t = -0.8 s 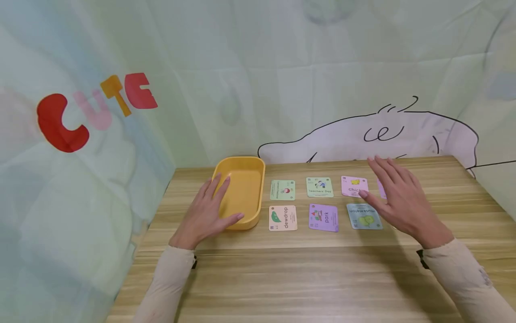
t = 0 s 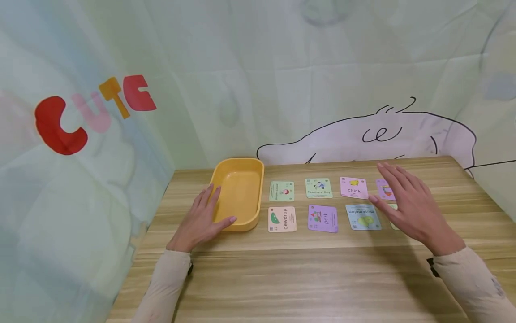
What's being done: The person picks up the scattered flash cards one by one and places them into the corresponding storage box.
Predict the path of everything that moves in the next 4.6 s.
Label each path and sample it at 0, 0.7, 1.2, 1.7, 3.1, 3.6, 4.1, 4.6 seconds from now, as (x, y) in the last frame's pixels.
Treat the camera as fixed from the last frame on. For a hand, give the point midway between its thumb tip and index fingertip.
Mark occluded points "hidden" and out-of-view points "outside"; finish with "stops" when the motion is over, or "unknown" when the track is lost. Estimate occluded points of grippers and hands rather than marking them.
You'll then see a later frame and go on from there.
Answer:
right hand: (363, 182) (372, 187) (378, 188) (381, 189) (385, 204) (387, 212) (389, 213) (392, 213)

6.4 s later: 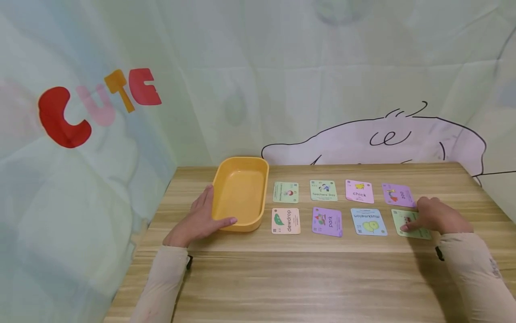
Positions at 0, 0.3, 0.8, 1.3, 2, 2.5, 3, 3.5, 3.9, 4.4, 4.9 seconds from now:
light green flash card with a red picture: (411, 223) (411, 224) (411, 224) (410, 223) (408, 222) (408, 222) (408, 221) (408, 219) (407, 218) (408, 210) (407, 201)
right hand: (399, 221) (399, 221) (399, 221) (398, 224) (400, 217) (398, 216) (396, 219) (395, 212) (393, 209) (393, 201) (392, 193)

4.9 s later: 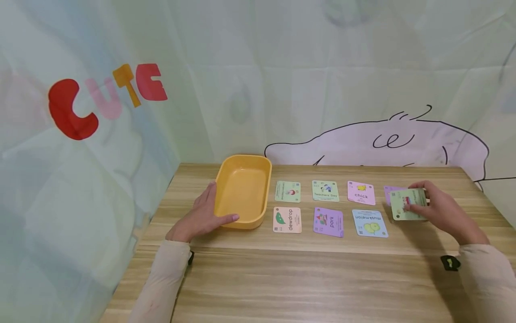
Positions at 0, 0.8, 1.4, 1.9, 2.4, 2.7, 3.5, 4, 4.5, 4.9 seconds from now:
light green flash card with a red picture: (409, 204) (400, 198) (400, 198) (399, 198) (399, 198) (398, 198) (394, 196) (385, 193) (373, 190) (364, 189)
right hand: (394, 196) (387, 190) (386, 190) (385, 190) (385, 190) (384, 190) (380, 189) (370, 186) (360, 182) (352, 183)

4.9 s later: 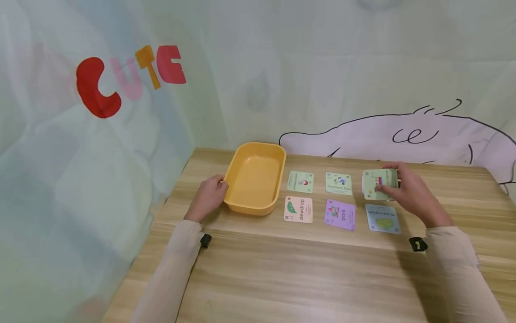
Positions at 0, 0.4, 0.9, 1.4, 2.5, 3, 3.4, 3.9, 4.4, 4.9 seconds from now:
light green flash card with a red picture: (380, 184) (378, 184) (376, 184) (372, 182) (343, 176) (330, 173) (316, 172) (301, 171) (288, 172) (277, 172)
right hand: (367, 177) (364, 176) (363, 176) (358, 175) (332, 169) (318, 167) (305, 165) (289, 164) (276, 165) (266, 165)

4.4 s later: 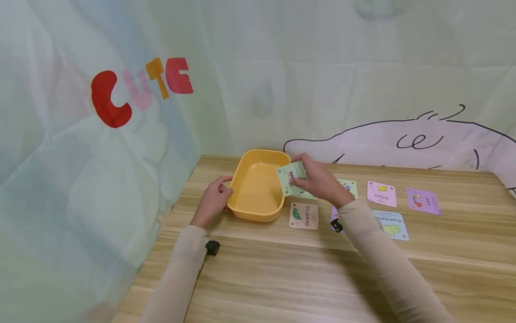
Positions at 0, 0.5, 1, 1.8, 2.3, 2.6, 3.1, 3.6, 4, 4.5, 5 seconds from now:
light green flash card with a red picture: (293, 179) (282, 178) (275, 179) (266, 181) (263, 182) (262, 186) (254, 201) stops
right hand: (281, 172) (271, 172) (264, 173) (255, 175) (252, 176) (252, 174) (257, 177) (258, 178) (260, 178) (275, 179) (303, 179)

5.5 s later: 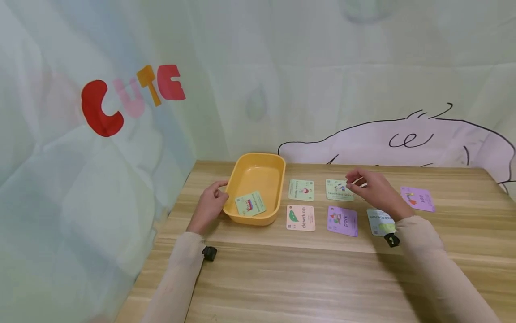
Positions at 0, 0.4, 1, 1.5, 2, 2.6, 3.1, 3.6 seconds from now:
right hand: (336, 182) (367, 180) (397, 181) (402, 188) (404, 193) stops

